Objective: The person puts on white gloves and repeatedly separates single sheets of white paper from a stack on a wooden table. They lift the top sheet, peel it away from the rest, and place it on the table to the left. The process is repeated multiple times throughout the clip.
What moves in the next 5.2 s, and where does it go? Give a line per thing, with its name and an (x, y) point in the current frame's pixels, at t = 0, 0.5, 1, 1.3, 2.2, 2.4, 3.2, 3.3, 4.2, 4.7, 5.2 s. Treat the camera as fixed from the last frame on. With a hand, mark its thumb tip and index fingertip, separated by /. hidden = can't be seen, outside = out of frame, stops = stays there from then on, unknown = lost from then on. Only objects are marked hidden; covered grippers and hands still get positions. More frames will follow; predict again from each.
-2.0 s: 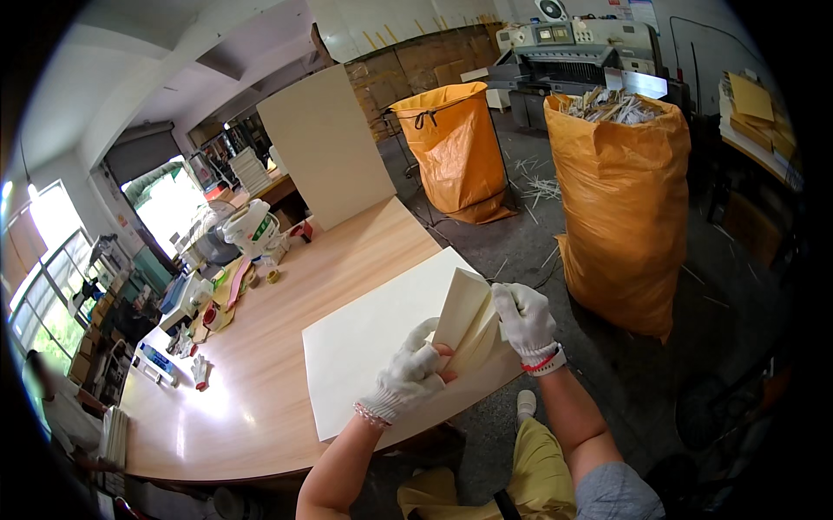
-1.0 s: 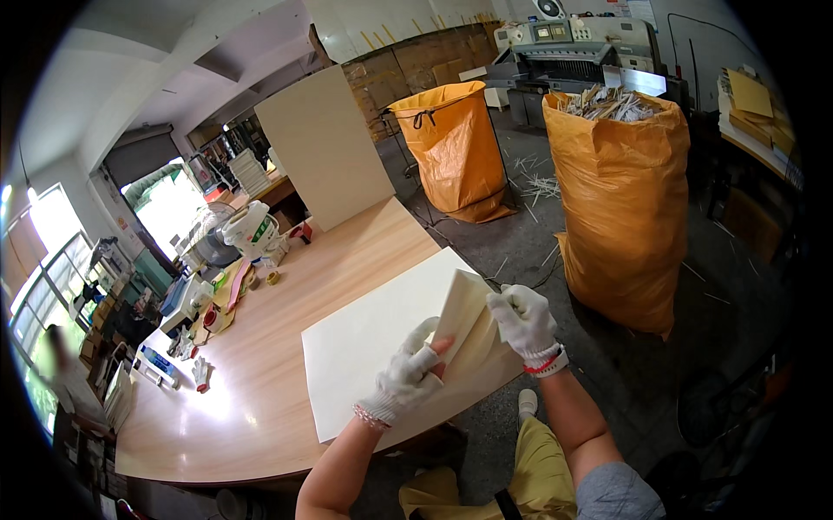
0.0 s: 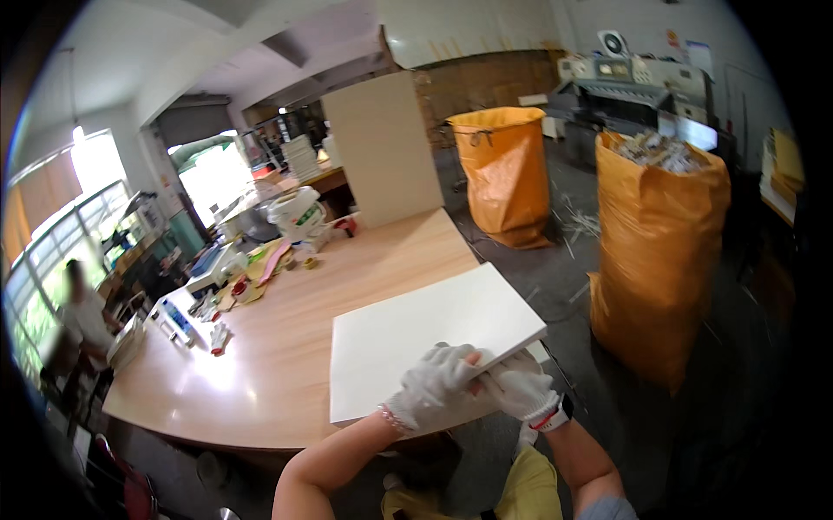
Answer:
batch of white paper sheets: (423, 335) (335, 262) (207, 332) (236, 375) (292, 403) (294, 400) (277, 399) stops
left hand: (474, 377)/(480, 348) (322, 313)/(297, 282) (185, 336)/(173, 326) (270, 366)/(262, 346) (251, 403)/(240, 404) (251, 403)/(239, 402) (474, 385)/(474, 372) (472, 384)/(473, 371) (346, 361)/(371, 354) outside/(526, 512) (493, 431)/(490, 423)
right hand: (483, 379)/(479, 363) (357, 440)/(348, 413) (360, 440)/(346, 418) (362, 446)/(347, 419) (366, 451)/(350, 422) (363, 450)/(350, 423) (507, 339)/(528, 342) (490, 334)/(513, 335) (411, 442)/(412, 432) (459, 446)/(429, 433) (465, 447)/(468, 438)

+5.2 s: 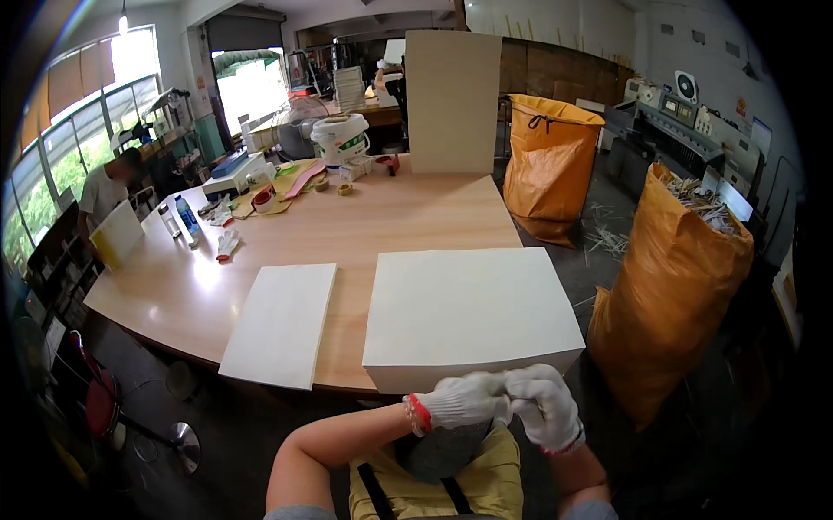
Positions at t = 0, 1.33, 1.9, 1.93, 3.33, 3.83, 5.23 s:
left hand: (509, 405)/(504, 396) (466, 298)/(466, 286) (480, 286)/(478, 278) (478, 285)/(475, 276) outside/(555, 510) outside (441, 394)/(467, 385)
right hand: (501, 416)/(512, 406) (457, 359)/(458, 345) (485, 341)/(489, 330) (481, 346)/(484, 336) (490, 435)/(467, 424) (498, 475)/(503, 460) (452, 431)/(443, 414)

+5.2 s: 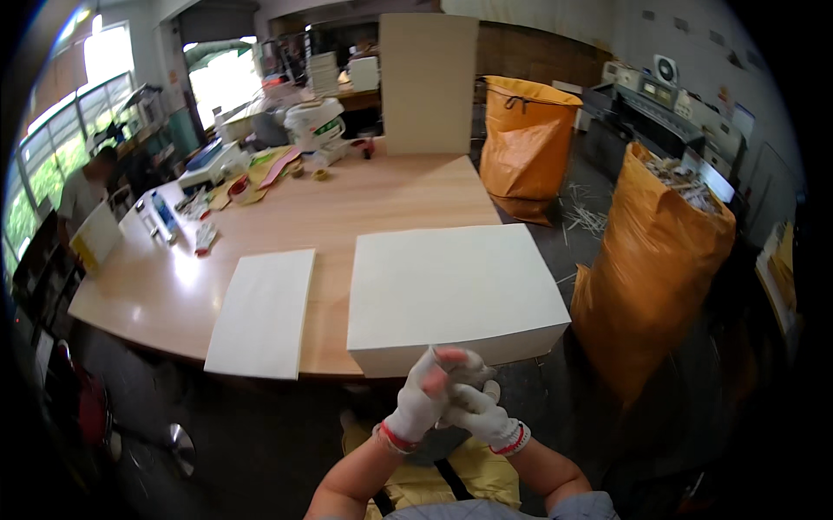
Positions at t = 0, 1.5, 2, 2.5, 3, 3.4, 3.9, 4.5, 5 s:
left hand: (430, 373)/(455, 363) (495, 430)/(497, 419) (496, 435)/(501, 423) (465, 401)/(460, 367) (450, 436)/(455, 418) (474, 436)/(482, 428) (499, 333)/(505, 322) (494, 328)/(497, 320) (494, 339)/(487, 318)
right hand: (442, 412)/(431, 396) (444, 416)/(423, 409) (433, 434)/(408, 421) (538, 354)/(527, 341) (455, 373)/(450, 361) (437, 399)/(441, 379) (572, 313)/(575, 315) (540, 295)/(547, 282) (549, 293)/(555, 275)

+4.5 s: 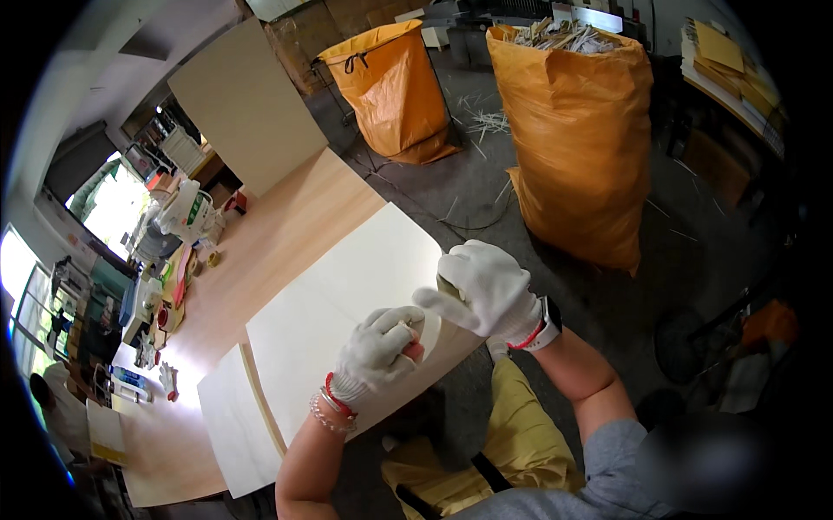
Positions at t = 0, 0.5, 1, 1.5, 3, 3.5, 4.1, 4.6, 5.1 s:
left hand: (412, 350)/(409, 342) (420, 362)/(395, 348) (420, 359)/(420, 324) (412, 346)/(415, 316) (422, 348)/(417, 314) (416, 344)/(421, 311) (419, 350)/(422, 322) stops
right hand: (438, 293)/(437, 273) (452, 279)/(442, 261) stops

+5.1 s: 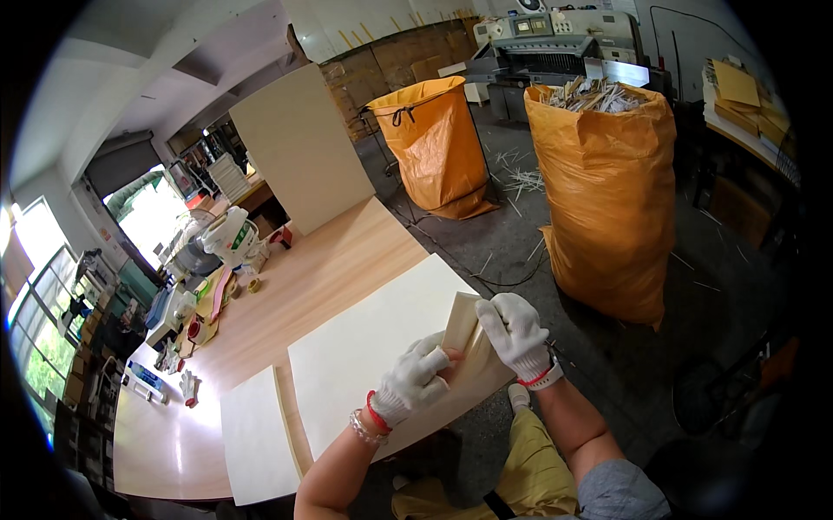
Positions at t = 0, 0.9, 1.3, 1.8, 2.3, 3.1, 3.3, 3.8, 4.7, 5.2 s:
left hand: (438, 376)/(453, 359) (445, 374)/(456, 355) (445, 377)/(458, 356) (438, 378)/(456, 356) (445, 375)/(460, 351) (438, 376)/(458, 354) (446, 376)/(458, 354) (448, 378)/(460, 358) (453, 377)/(455, 360) (461, 378)/(457, 342)
right hand: (487, 320)/(478, 303) (490, 318)/(482, 301) (487, 317)/(480, 303) (486, 316)/(479, 303) (488, 318)/(480, 303) (485, 315)/(481, 307) (486, 313)/(482, 307) (485, 314)/(483, 309) (485, 309)/(489, 317) (465, 380)/(455, 366)

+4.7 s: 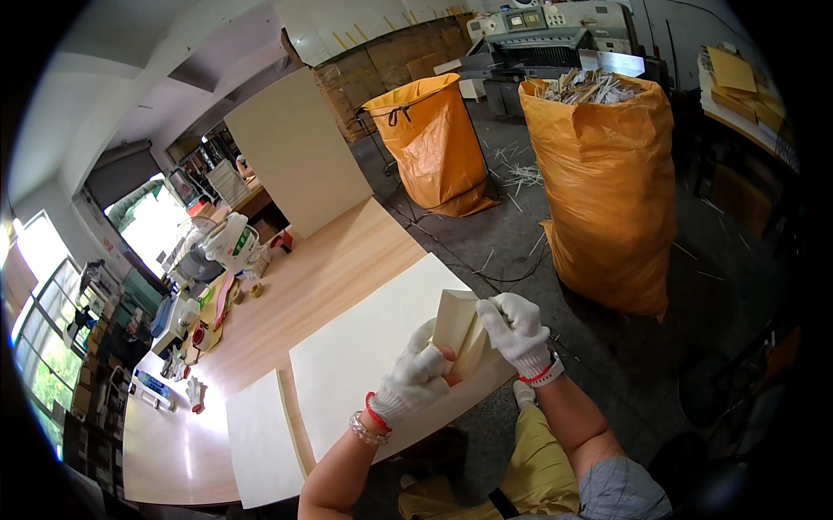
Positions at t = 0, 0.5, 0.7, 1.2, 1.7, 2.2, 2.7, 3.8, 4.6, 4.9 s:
batch of white paper sheets: (380, 351) (382, 349) (378, 348) (224, 337) (214, 384) (172, 392) (220, 404) (263, 445) (259, 440) (259, 440)
left hand: (451, 376)/(453, 359) (460, 377)/(454, 342) (444, 363)/(448, 333) (210, 381)/(169, 361) (181, 399)/(159, 395) (174, 414)/(145, 413) (253, 410)/(214, 394) (261, 503)/(256, 502) (400, 414)/(396, 393) (447, 380)/(445, 373)
right hand: (482, 308)/(486, 315) (463, 379)/(453, 366) (454, 377)/(444, 361) (345, 470)/(329, 453) (353, 465)/(334, 451) (328, 477)/(307, 445) (297, 445)/(289, 433) (320, 490)/(310, 465) (518, 333)/(528, 333) (460, 344)/(487, 335)

